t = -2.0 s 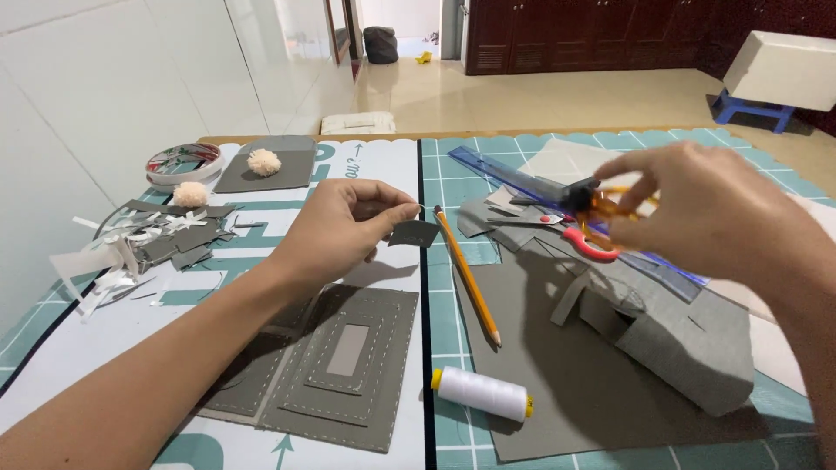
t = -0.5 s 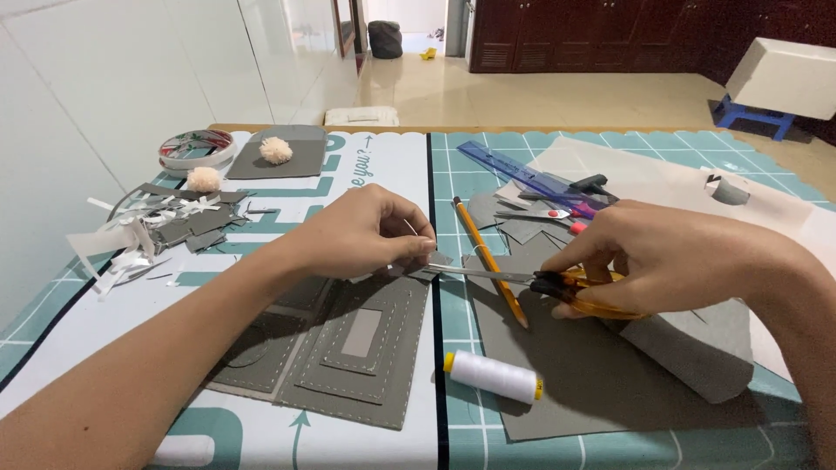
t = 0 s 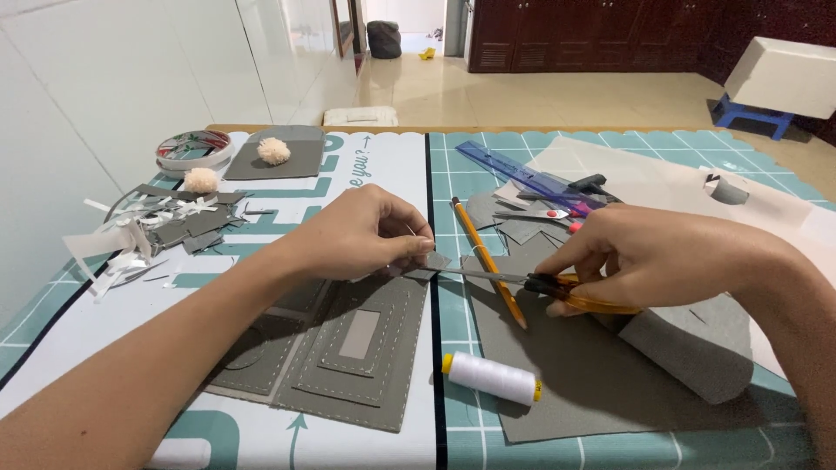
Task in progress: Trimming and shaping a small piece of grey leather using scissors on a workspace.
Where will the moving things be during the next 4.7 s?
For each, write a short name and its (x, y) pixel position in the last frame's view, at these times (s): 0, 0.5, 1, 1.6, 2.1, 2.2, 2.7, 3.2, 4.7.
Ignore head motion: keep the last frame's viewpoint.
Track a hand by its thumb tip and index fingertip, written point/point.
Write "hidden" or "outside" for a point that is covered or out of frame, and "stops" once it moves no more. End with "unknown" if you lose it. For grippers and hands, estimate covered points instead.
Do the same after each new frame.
orange-handled scissors: (536, 281) (534, 281) (534, 283) (547, 259) (541, 218) (540, 217) (525, 208) (516, 201) (506, 209)
small grey leather piece: (426, 266) (427, 267) (426, 268) (426, 267) (429, 269) (429, 267) (406, 155) (424, 162) (428, 171)
left hand: (428, 246)/(425, 259) (429, 245)/(425, 261) (429, 245)/(426, 259) (353, 216)/(360, 231) (433, 285)/(421, 266) (431, 285)/(413, 262) (415, 172)/(411, 172) (425, 176)/(430, 179) (422, 180)/(439, 187)
right hand: (556, 305)/(531, 300) (553, 309)/(531, 307) (553, 308)/(529, 309) (552, 284)/(544, 279) (550, 247)/(537, 230) (548, 246)/(539, 226) (552, 240)/(524, 201) (549, 234)/(522, 186) (539, 236)/(506, 190)

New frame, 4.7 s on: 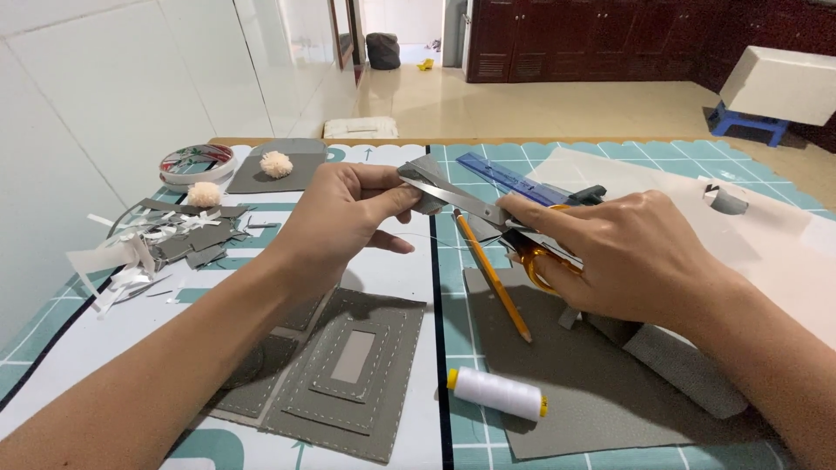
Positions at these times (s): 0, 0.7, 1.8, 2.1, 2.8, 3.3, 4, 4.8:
orange-handled scissors: (504, 221) (502, 221) (503, 216) (511, 212) (525, 191) (522, 192) (514, 202) (510, 201)
small grey leather piece: (426, 184) (426, 179) (425, 164) (425, 156) (484, 233) (489, 232) (487, 241) (484, 241)
left hand: (420, 194)/(437, 200) (419, 187)/(436, 198) (417, 177)/(436, 178) (414, 165)/(425, 188) (473, 235)/(484, 239) (461, 213)/(462, 193) (477, 244)/(483, 246) (475, 244)/(484, 250)
right hand: (537, 248)/(503, 202) (541, 250)/(505, 197) (532, 240)/(510, 194) (532, 242)/(514, 196) (506, 245)/(501, 200) (508, 242)/(512, 210) (500, 250)/(502, 219) (500, 248)/(492, 216)

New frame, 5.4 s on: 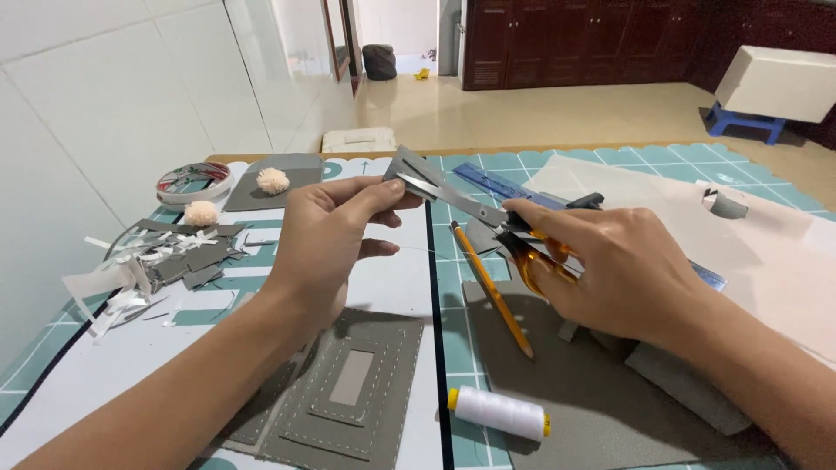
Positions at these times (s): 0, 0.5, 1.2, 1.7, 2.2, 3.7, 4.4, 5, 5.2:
orange-handled scissors: (495, 222) (505, 224) (545, 182) (531, 198) (553, 179) (533, 194) (486, 262) stops
small grey leather piece: (413, 175) (412, 169) (441, 192) (499, 247) (475, 262) (491, 267) (420, 176) (432, 187) (431, 186)
left hand: (399, 183)/(417, 191) (396, 181)/(416, 187) (422, 203)/(438, 199) (441, 250)/(477, 209) (475, 267)/(479, 250) (482, 281)/(491, 270) (428, 198)/(425, 185) (432, 206)/(403, 195) (435, 209)/(427, 202)
right hand: (537, 255)/(506, 202) (551, 252)/(515, 202) (529, 206)/(518, 199) (512, 247)/(503, 214) (525, 208)/(523, 194) (506, 229)/(494, 204) (475, 294)/(459, 283) (475, 289)/(461, 285) (474, 291)/(456, 278)

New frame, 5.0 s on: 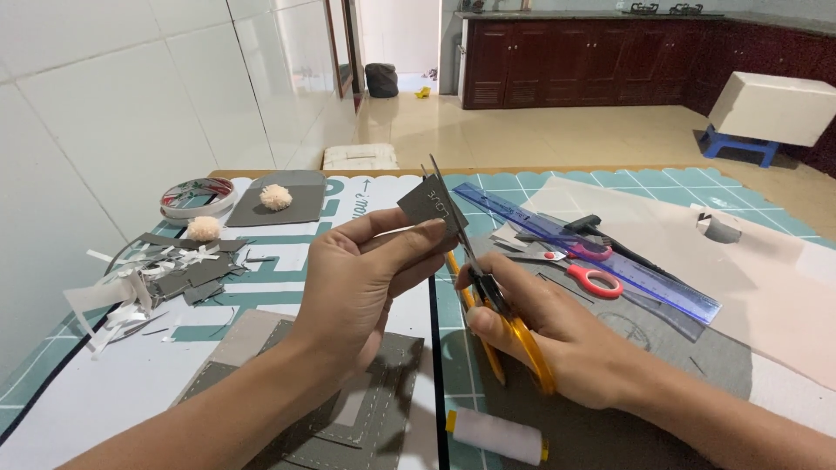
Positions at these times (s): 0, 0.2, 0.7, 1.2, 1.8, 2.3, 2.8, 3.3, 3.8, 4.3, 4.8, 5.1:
small grey leather piece: (432, 209) (431, 209) (427, 206) (443, 224) (440, 221) (438, 217) (442, 226) (440, 222) (440, 222) (443, 227) stops
left hand: (432, 228)/(404, 216) (435, 231)/(427, 224) (427, 222)/(434, 211) (444, 229)/(450, 231) (442, 226)/(445, 228) stops

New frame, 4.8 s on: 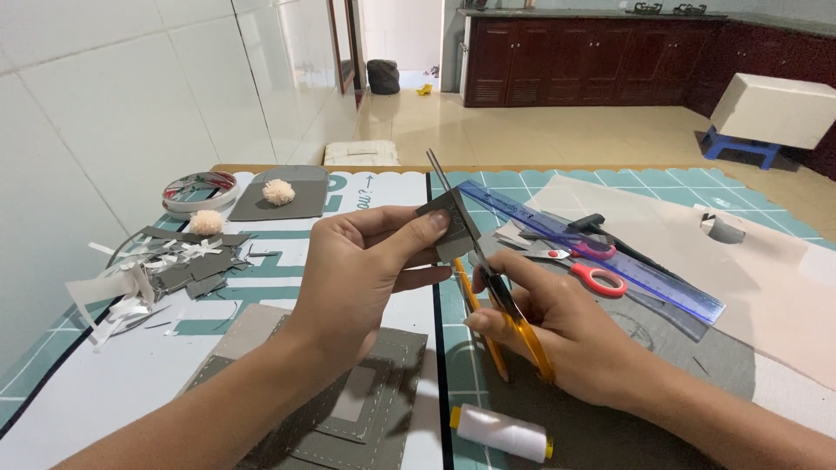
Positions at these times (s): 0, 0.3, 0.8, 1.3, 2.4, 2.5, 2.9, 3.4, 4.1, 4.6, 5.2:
small grey leather piece: (449, 225) (448, 226) (455, 236) (459, 232) (452, 242) (451, 242) (435, 227) (448, 221) (438, 214) (436, 212) (441, 220)
left hand: (444, 217)/(452, 222) (442, 219)/(451, 220) (450, 231)/(460, 233) (473, 245)/(455, 259) (452, 225)/(462, 224) (451, 226)/(462, 223) (436, 213)/(418, 200) (439, 226)/(432, 191) (423, 210)/(406, 177) (418, 203)/(404, 173) (429, 211)/(410, 183)
right hand: (468, 314)/(469, 305) (469, 316)/(476, 305) (475, 313)/(473, 306) (474, 308)/(468, 299) (475, 314)/(475, 308) (475, 314)/(474, 310) (475, 318)/(483, 313) (479, 308)/(477, 306) (473, 317)/(477, 312) (474, 319)/(477, 315) (474, 321)/(483, 317)

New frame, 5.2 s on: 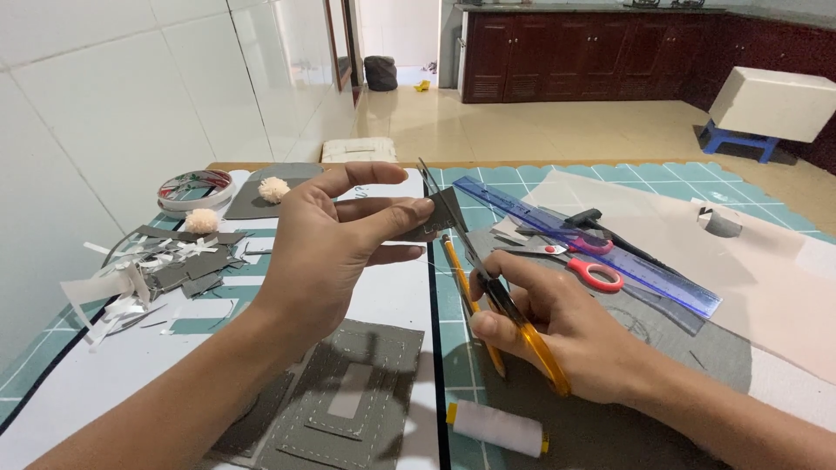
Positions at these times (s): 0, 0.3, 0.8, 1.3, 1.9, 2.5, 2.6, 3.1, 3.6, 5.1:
orange-handled scissors: (489, 283) (491, 284) (492, 285) (492, 277) (491, 276) (494, 274) (498, 269) (492, 278) (488, 286) (486, 286)
small grey leather piece: (436, 215) (441, 219) (442, 221) (445, 215) (442, 215) (440, 208) (448, 197) (442, 187) (447, 205) (449, 206)
left hand: (424, 206)/(405, 179) (429, 209)/(411, 184) (432, 209)/(406, 196) (425, 212)/(411, 197) (424, 210)/(408, 192) (392, 160)/(422, 176) (422, 190)/(440, 201) (424, 198)/(429, 214) (427, 206)/(432, 222) (428, 206)/(436, 219)
right hand: (470, 317)/(479, 312) (471, 314)/(473, 306) (472, 314)/(475, 308) (473, 307)/(473, 304) (467, 311)/(477, 311) (472, 314)/(475, 308) (478, 302)/(479, 296) (471, 309)/(472, 309) (471, 318)/(473, 312) (465, 320)/(470, 318)

